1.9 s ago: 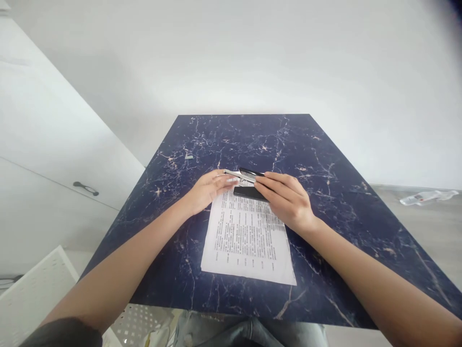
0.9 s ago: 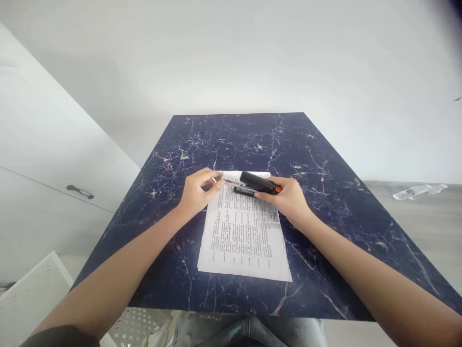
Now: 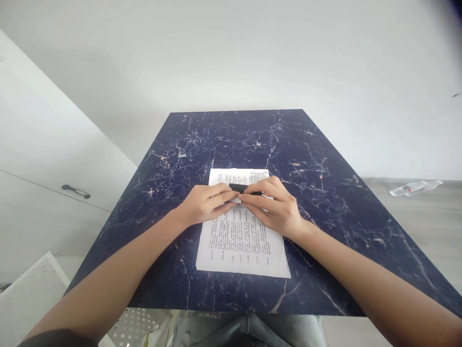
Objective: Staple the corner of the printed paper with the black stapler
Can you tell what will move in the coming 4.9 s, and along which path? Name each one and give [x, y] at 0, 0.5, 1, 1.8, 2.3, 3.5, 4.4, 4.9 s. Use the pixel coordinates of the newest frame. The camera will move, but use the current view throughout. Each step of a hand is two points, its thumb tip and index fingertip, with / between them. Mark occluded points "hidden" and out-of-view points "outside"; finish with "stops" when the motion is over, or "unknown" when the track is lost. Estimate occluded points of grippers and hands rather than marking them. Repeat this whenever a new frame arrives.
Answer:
small silver staple strip: hidden hidden [239, 200] [239, 203] [269, 169] [296, 163] stops
small silver staple strip: [182, 155] [182, 155] [182, 155] [182, 155] hidden [202, 171] [217, 191] [217, 191]
left hand: [232, 204]/[240, 198] [233, 205]/[240, 200] [232, 204]/[237, 201] [234, 206]/[236, 206] [189, 159]/[191, 166] [199, 171]/[205, 169] [223, 198]/[225, 193] [224, 199]/[225, 193]
right hand: [247, 202]/[238, 200] [248, 201]/[242, 202] [247, 202]/[245, 206] [248, 204]/[241, 208] [281, 170]/[276, 176] [261, 181]/[255, 178] [252, 197]/[245, 188] [252, 197]/[245, 188]

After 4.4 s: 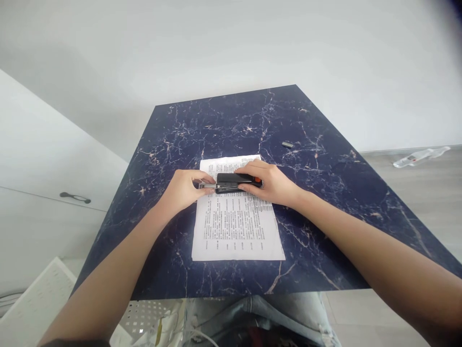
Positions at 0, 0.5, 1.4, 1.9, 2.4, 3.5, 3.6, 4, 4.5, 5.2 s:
black stapler with orange button: [238, 182] [238, 183] [237, 182] [232, 189] [246, 178] [288, 179] [289, 182] [279, 187] [264, 192] [263, 192]
printed paper sheets: [235, 207] [235, 207] [235, 207] [235, 207] [235, 207] [224, 187] [225, 184] [232, 190] stops
left hand: [213, 189]/[215, 184] [215, 190]/[215, 185] [205, 193]/[212, 185] [218, 193]/[222, 186] [217, 182]/[212, 167] [205, 171]/[208, 166] [202, 168]/[204, 163] [213, 173]/[214, 168] [218, 173]/[215, 171] [217, 176]/[216, 171]
right hand: [241, 185]/[234, 177] [241, 185]/[234, 177] [242, 183]/[238, 176] [237, 190]/[232, 180] [253, 181]/[247, 174] [283, 187]/[288, 182] [282, 193]/[286, 187] [264, 169]/[271, 183] [244, 179]/[262, 186] [245, 179]/[263, 186]

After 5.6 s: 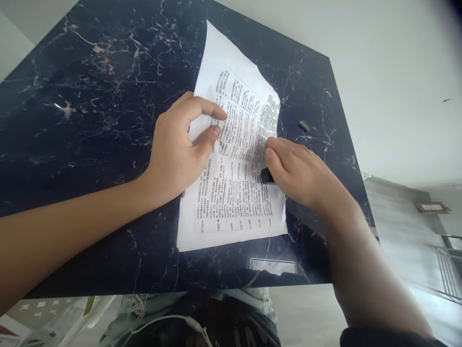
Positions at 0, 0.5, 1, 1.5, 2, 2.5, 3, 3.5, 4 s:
black stapler with orange button: [275, 174] hidden [438, 147] [444, 153] [447, 155] [461, 153] outside hidden hidden
printed paper sheets: [232, 159] [257, 154] [228, 152] [249, 152] [253, 153] [260, 151] [256, 161] [254, 162] hidden
left hand: [222, 127]/[224, 120] [218, 127]/[225, 121] [192, 117]/[194, 95] [227, 169]/[236, 167] [227, 169]/[237, 168] [227, 171]/[248, 171] [222, 177]/[255, 175] [223, 177]/[247, 182] [222, 147]/[236, 149]
right hand: [265, 150]/[271, 167] [266, 152]/[271, 170] [308, 138]/[316, 155] [305, 140]/[311, 156] [303, 141]/[312, 156] [303, 143]/[313, 156] [303, 142]/[313, 156] [304, 132]/[308, 158] [286, 185]/[282, 171]

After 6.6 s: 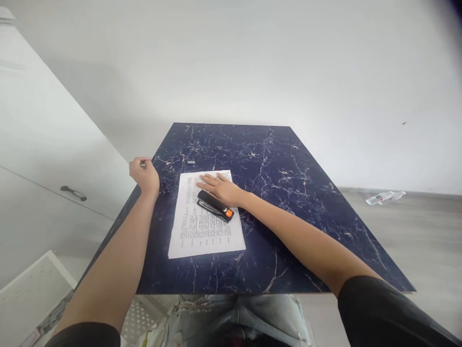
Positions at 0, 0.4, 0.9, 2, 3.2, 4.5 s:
black stapler with orange button: [215, 205] [215, 205] [277, 195] [272, 195] [263, 188] [261, 202]
right hand: [208, 193]/[198, 185] [238, 188]/[229, 181] [262, 198]/[258, 192] [273, 172]/[264, 188] [268, 190]/[252, 190] [266, 195]/[263, 192]

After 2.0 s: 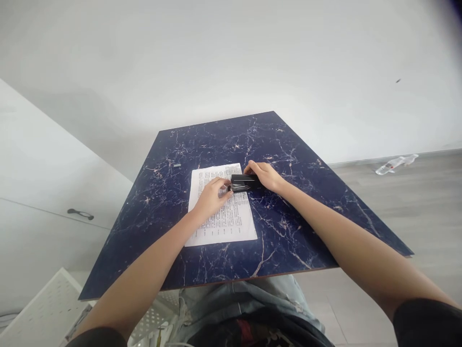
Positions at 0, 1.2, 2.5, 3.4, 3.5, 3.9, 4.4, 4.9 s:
black stapler with orange button: [245, 182] [239, 178] [240, 191] stops
small silver staple strip: hidden hidden [237, 184] [270, 153] stops
small silver staple strip: [177, 165] hidden hidden [181, 173] [182, 171] [216, 181] [216, 193] [216, 194]
left hand: [231, 193]/[232, 186] [219, 175]/[222, 178] [217, 184]/[218, 177] [179, 175]/[182, 174] [181, 173]/[183, 172] [218, 186]/[215, 182] [221, 197]/[220, 195] [221, 197]/[218, 195]
right hand: [249, 160]/[246, 177] [246, 179]/[230, 181] [238, 183]/[238, 181] [276, 157]/[271, 155] [273, 158]/[269, 158] stops

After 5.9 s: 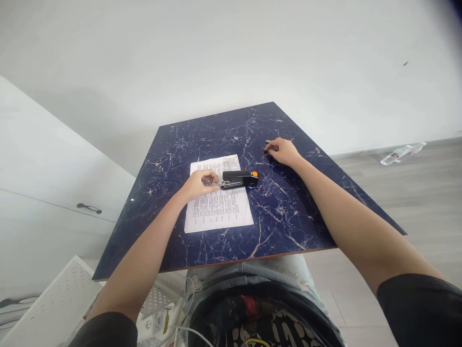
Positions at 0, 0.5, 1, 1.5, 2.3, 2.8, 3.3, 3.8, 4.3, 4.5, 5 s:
left hand: [219, 187]/[217, 185] [220, 187]/[217, 184] [219, 187]/[218, 185] [213, 189]/[216, 179] [209, 186]/[212, 179] [213, 185]/[215, 180] [217, 185]/[218, 180] [220, 185]/[220, 181] [224, 185]/[223, 182] [225, 185]/[224, 182] [230, 189]/[228, 186]
right hand: [272, 151]/[265, 151] [272, 151]/[265, 151] [272, 151]/[265, 151] [267, 149]/[264, 149] [260, 183]/[252, 176] [260, 183]/[253, 177] [259, 183]/[252, 177] [259, 182]/[252, 176] [260, 182]/[252, 176] [261, 183]/[253, 177] [259, 179]/[252, 175]

